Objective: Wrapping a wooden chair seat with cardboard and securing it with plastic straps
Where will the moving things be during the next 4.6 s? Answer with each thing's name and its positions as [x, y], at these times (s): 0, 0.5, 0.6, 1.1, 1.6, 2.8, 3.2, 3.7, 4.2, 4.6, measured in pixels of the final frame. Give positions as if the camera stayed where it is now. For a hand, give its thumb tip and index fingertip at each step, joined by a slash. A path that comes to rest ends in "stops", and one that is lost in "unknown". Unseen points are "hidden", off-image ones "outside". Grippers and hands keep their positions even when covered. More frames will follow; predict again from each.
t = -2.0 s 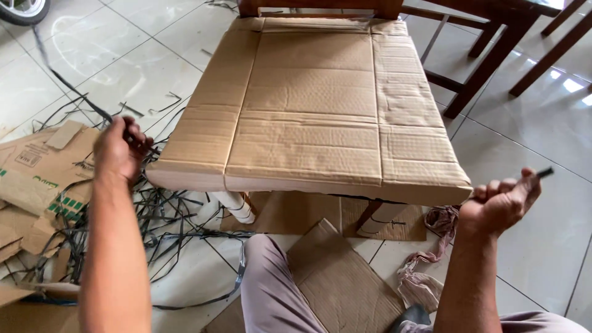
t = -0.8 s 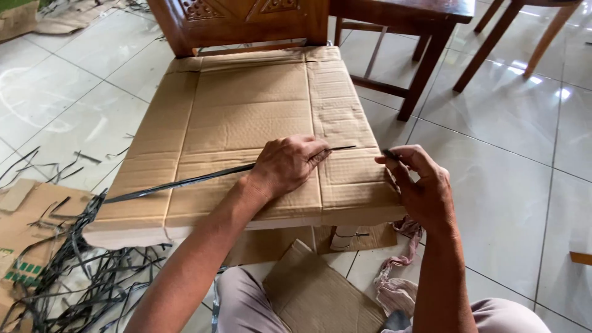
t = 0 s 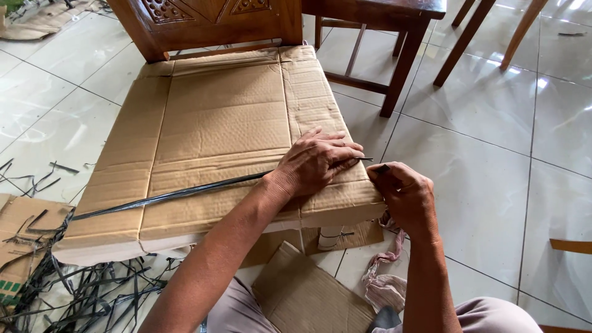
black plastic strap: [180, 193] [182, 194] [182, 195] [183, 194] [184, 190] [234, 255] [232, 249] [248, 260] [263, 275] [335, 265]
left hand: [356, 160]/[362, 156] [362, 162]/[364, 161] [361, 162]/[364, 160] [362, 163]/[364, 160] [360, 164]/[354, 162] [194, 297]/[193, 293] [181, 312]/[176, 309] [292, 259]/[273, 236] [337, 236]/[327, 230] [321, 277]/[322, 269]
right hand: [372, 176]/[369, 170] [373, 173]/[369, 168] [376, 173]/[371, 168] [371, 172]/[368, 171] [386, 171]/[385, 171] [396, 220]/[392, 219] [365, 237]/[361, 234] [385, 231]/[382, 229] [411, 235]/[406, 230] [379, 237]/[378, 231]

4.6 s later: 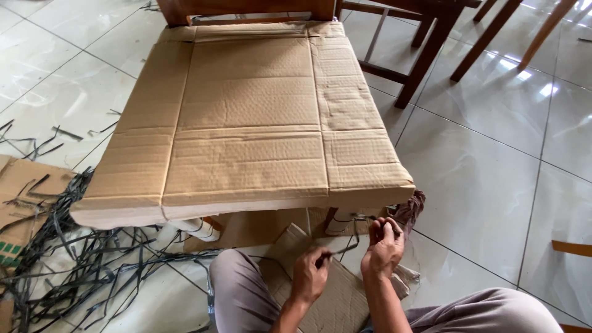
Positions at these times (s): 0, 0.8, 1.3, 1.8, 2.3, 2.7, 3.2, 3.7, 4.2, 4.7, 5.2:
black plastic strap: [344, 249] [291, 286] [246, 254] outside outside outside [242, 280] [276, 280] [305, 233] [309, 247] [330, 288]
black plastic strap: hidden hidden hidden hidden [141, 289] [141, 289] [133, 280] [187, 255] [225, 244] [240, 241] [243, 241]
left hand: [330, 259]/[331, 251] [280, 265]/[281, 257] [185, 284]/[194, 292] outside [184, 298]/[185, 291] [165, 282]/[155, 281] [199, 272]/[195, 264] [264, 251]/[257, 242] [289, 257]/[288, 247] [307, 281]/[313, 271] [306, 239]/[298, 225]
right hand: [390, 225]/[389, 220] [285, 261]/[287, 261] [331, 207]/[326, 215] [225, 282]/[215, 259] [233, 269]/[228, 257] [250, 267]/[244, 256] [253, 240]/[236, 229] [276, 270]/[270, 264] [313, 233]/[303, 224] [317, 225]/[304, 232] [313, 230]/[305, 229]

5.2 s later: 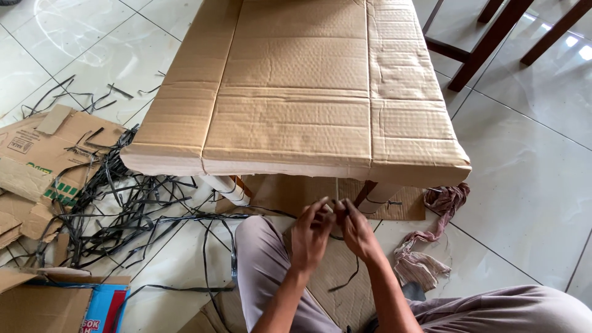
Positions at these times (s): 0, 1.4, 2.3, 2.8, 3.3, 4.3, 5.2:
black plastic strap: [354, 268] [345, 268] [340, 215] [345, 218] [343, 225] [345, 221] [345, 219]
black plastic strap: [273, 211] [281, 229] [281, 221] stops
left hand: [335, 217]/[328, 202] [327, 200]/[327, 197] [342, 214]/[339, 209] [342, 223]/[344, 211] [335, 230]/[337, 220] [337, 227]/[343, 215] [336, 218]/[333, 212]
right hand: [342, 210]/[334, 208] [345, 219]/[344, 221] [338, 221]/[338, 212] [345, 221]/[342, 217] [344, 223]/[339, 225] [348, 229]/[347, 219] [347, 223]/[351, 216]

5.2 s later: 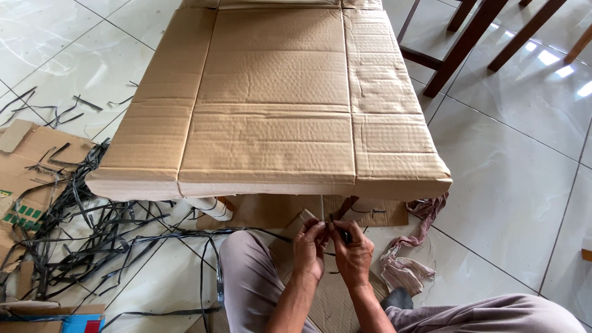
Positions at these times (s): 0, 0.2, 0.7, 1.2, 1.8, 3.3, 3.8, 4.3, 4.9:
black plastic strap: [329, 228] [331, 229] [326, 225] [328, 223] [337, 225] [332, 250] [292, 237] [308, 227] [329, 218]
left hand: [321, 227]/[317, 221] [325, 229]/[323, 223] [322, 231]/[322, 218] [324, 227]/[325, 211] [332, 226]/[334, 216] [330, 198]/[333, 195] [351, 237]/[344, 242] [362, 254]/[362, 266] [313, 207]/[328, 212]
right hand: [332, 233]/[335, 225] [335, 232]/[337, 224] [328, 234]/[329, 222] [331, 232]/[332, 224] [346, 231]/[341, 228] [351, 221]/[346, 221] [363, 216]/[363, 211] [378, 208]/[375, 206] [360, 224]/[357, 217]

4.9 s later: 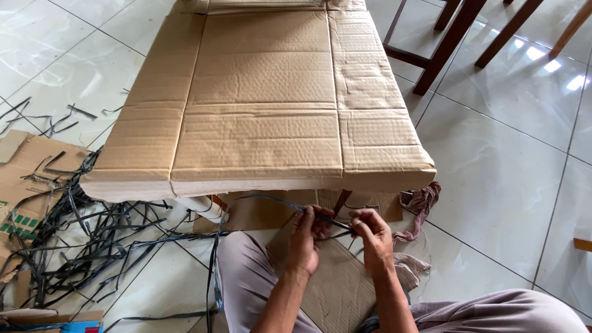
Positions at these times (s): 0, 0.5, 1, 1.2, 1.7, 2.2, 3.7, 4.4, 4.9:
black plastic strap: [324, 218] [309, 227] [283, 231] [277, 231] [272, 223] [267, 216] [44, 168] [99, 126] [186, 128]
left hand: [308, 208]/[323, 212] [282, 209]/[290, 208] [222, 210]/[226, 217] [200, 214]/[208, 217] [191, 204]/[200, 217] [175, 209]/[185, 208] outside [62, 53]/[72, 49] [311, 98]/[312, 103]
right hand: [355, 224]/[352, 216] [319, 238]/[315, 231] [327, 237]/[325, 237] [332, 235]/[331, 234] [333, 224]/[333, 226] [357, 211]/[354, 204] [376, 192]/[366, 188] [427, 170]/[415, 168] [435, 149]/[426, 147]

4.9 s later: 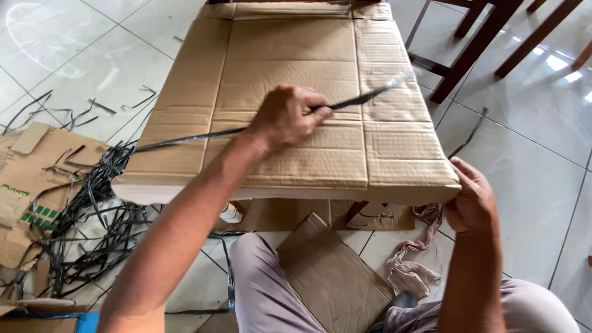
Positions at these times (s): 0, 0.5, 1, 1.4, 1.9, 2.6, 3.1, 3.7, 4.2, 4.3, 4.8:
black plastic strap: [204, 136] [231, 154] [248, 158] [248, 156] [240, 159] stops
left hand: [329, 110]/[330, 115] [445, 153]/[443, 154] [448, 147]/[436, 155] [444, 152]/[435, 155] [455, 154]/[442, 151] [455, 156]/[447, 148] [458, 150]/[458, 146] [466, 166]/[473, 160] [471, 150]/[479, 149] [473, 147]/[478, 146] [470, 138]/[468, 147]
right hand: [451, 165]/[443, 162] [445, 162]/[447, 171] [449, 166]/[448, 170] [455, 168]/[457, 165] [451, 169]/[450, 165] [459, 165]/[461, 157] [463, 168]/[462, 160] [472, 161]/[454, 156] [469, 158]/[464, 155] [463, 152]/[462, 145] [430, 154]/[433, 153]

